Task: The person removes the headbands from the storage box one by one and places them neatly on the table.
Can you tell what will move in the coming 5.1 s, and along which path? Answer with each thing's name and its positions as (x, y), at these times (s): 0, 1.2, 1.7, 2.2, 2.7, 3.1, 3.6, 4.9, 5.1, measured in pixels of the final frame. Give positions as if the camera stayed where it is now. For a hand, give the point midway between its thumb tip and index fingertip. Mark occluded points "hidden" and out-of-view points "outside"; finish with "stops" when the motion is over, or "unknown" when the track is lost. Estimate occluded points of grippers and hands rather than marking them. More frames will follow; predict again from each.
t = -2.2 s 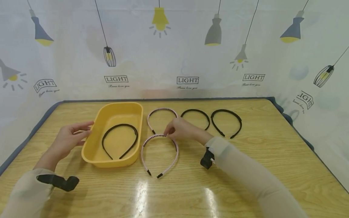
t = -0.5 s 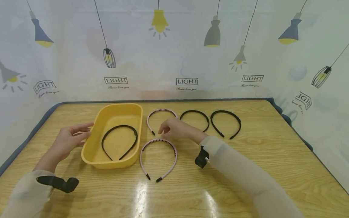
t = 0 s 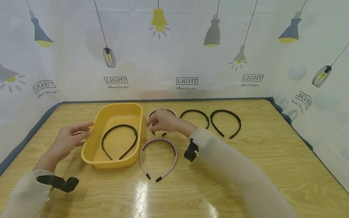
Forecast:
right hand: (150, 127) (128, 122) (127, 120) (125, 120) (125, 122) stops

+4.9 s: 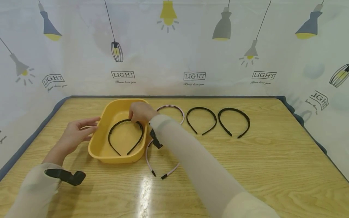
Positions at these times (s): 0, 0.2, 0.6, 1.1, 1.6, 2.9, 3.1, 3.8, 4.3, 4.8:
thin black toothed headband: (126, 136) (125, 135) (124, 135) (122, 131) (123, 126) (140, 123) (144, 124) (155, 127) (163, 133) (171, 137)
right hand: (133, 119) (133, 119) (133, 118) (133, 115) (133, 110) (148, 107) (152, 107) (161, 111) (168, 115) (175, 119)

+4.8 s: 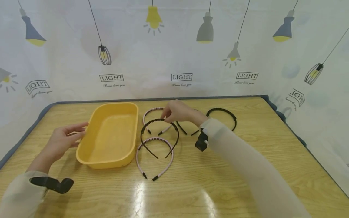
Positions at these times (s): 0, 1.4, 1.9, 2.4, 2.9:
thin black toothed headband: (160, 137) (182, 149) (189, 155) (193, 155) (195, 157)
right hand: (164, 120) (184, 130) (191, 135) (194, 136) (196, 138)

